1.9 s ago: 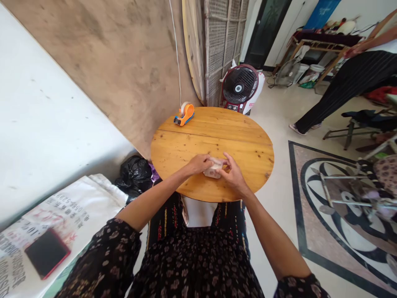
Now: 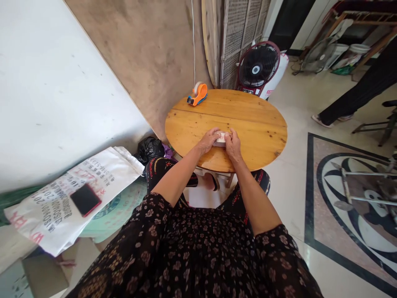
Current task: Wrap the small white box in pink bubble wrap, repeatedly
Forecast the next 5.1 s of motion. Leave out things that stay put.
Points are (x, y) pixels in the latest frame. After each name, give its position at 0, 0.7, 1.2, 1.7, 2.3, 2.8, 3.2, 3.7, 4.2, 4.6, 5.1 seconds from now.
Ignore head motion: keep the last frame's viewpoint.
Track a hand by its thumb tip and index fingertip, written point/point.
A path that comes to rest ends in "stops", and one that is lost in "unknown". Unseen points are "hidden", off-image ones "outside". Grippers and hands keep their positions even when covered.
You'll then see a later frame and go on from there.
left hand: (221, 135)/(221, 128) (223, 135)/(222, 129) (223, 134)/(222, 129) (225, 133)/(223, 128) (222, 131)/(217, 123) (220, 132)/(217, 123) (219, 130)/(215, 123) (218, 129)/(216, 123) (215, 129)/(212, 124) (219, 131)/(216, 125) (216, 130)/(218, 125)
right hand: (226, 133)/(229, 128) (226, 133)/(229, 127) (230, 136)/(230, 128) (230, 134)/(227, 129) (225, 126)/(224, 130) (222, 125)/(222, 130) (223, 129)/(221, 132) (234, 135)/(231, 130) (224, 141)/(231, 126) (224, 140)/(229, 128) (224, 142)/(231, 126)

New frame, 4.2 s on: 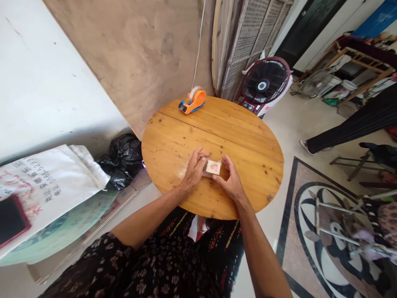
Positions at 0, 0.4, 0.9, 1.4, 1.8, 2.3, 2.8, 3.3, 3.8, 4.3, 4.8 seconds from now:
pink bubble wrap sheet: (212, 169) (213, 168) (212, 167) (215, 168) (210, 168) (214, 167) (218, 165) stops
left hand: (204, 158)/(202, 148) (209, 161)/(207, 150) (206, 161)/(209, 153) (213, 168)/(218, 167) (201, 160)/(200, 147) (206, 166)/(206, 149) (209, 172)/(212, 149) (212, 171)/(214, 150) (213, 171)/(213, 150) (214, 172)/(222, 162) (213, 172)/(212, 148)
right hand: (213, 176)/(225, 156) (213, 174)/(221, 158) (213, 177)/(225, 157) (212, 176)/(224, 157) (212, 178)/(225, 156) (215, 175)/(227, 157) (224, 175)/(237, 158) (223, 174)/(231, 158) (223, 174)/(231, 158) (220, 174)/(231, 158) (220, 174)/(231, 158)

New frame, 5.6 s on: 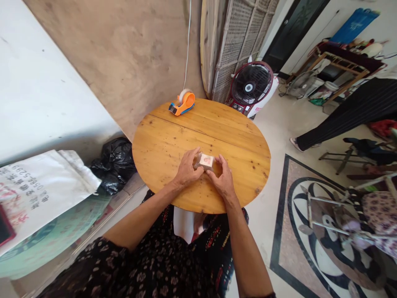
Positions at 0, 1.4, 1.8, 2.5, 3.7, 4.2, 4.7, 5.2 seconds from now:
left hand: (200, 167)/(200, 149) (198, 166)/(200, 151) (199, 167)/(203, 152) (202, 168)/(206, 156) (199, 159)/(200, 152) (199, 160)/(200, 152) (203, 161)/(200, 151) (204, 168)/(200, 147)
right hand: (207, 171)/(219, 155) (210, 171)/(217, 157) (209, 171)/(214, 157) (210, 171)/(215, 158) (207, 158)/(207, 157) (207, 155)/(207, 157) (209, 151)/(208, 154) (212, 145)/(211, 148)

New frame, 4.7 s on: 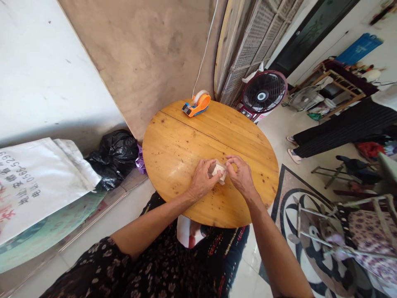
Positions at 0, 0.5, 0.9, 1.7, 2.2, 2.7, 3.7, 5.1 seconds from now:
pink bubble wrap sheet: (219, 171) (223, 170) (223, 171) (222, 167) (223, 167) (221, 168) (229, 172) (226, 179)
left hand: (221, 173)/(218, 161) (221, 180)/(218, 158) (216, 181)/(220, 158) (218, 176)/(220, 165) (218, 176)/(220, 166) (218, 176)/(220, 167) (216, 177)/(219, 170) (215, 173)/(212, 174)
right hand: (228, 163)/(226, 166) (234, 159)/(231, 162) (239, 154)/(237, 158) (233, 150)/(231, 153) (243, 157)/(239, 154) (227, 164)/(219, 160) (244, 175)/(242, 173) (229, 182)/(225, 174)

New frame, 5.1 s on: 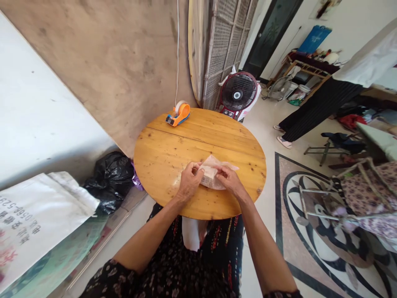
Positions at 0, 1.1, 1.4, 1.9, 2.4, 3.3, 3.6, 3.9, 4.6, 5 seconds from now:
small white box: (209, 175) (205, 171) (205, 171) (206, 171) (204, 173) (205, 172) (205, 171) (227, 170) (242, 168) (242, 168)
pink bubble wrap sheet: (214, 173) (203, 168) (202, 165) (201, 166) (203, 174) (203, 179) (201, 176) stops
left hand: (202, 170)/(200, 171) (186, 163)/(183, 169) (186, 163)/(183, 164) (200, 177)/(206, 172) (196, 166)/(195, 168) (196, 187)/(206, 168) (202, 184)/(207, 162) (203, 186)/(208, 166) (203, 186)/(208, 165) (200, 185)/(209, 161)
right hand: (217, 175)/(213, 169) (207, 178)/(207, 165) (206, 179)/(207, 163) (206, 177)/(207, 164) (212, 181)/(215, 191) (209, 175)/(207, 168) (207, 177)/(204, 164) (226, 175)/(227, 163) (213, 186)/(206, 186) (209, 165)/(207, 158)

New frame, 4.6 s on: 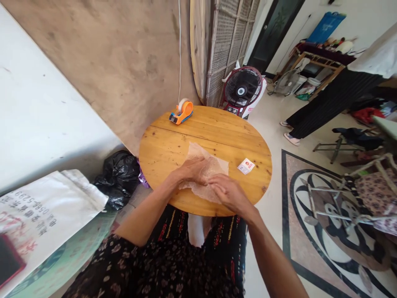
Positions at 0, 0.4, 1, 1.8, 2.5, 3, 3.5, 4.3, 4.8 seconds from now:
left hand: (207, 183)/(212, 163) (204, 183)/(212, 159) (203, 167)/(207, 163) (200, 178)/(206, 159) stops
right hand: (217, 184)/(210, 183) (213, 163)/(211, 156) (210, 161)/(212, 152) (209, 162)/(208, 153) (211, 166)/(211, 159) (209, 174)/(214, 160) (215, 162)/(216, 157) (228, 159)/(227, 157) (242, 168)/(245, 159)

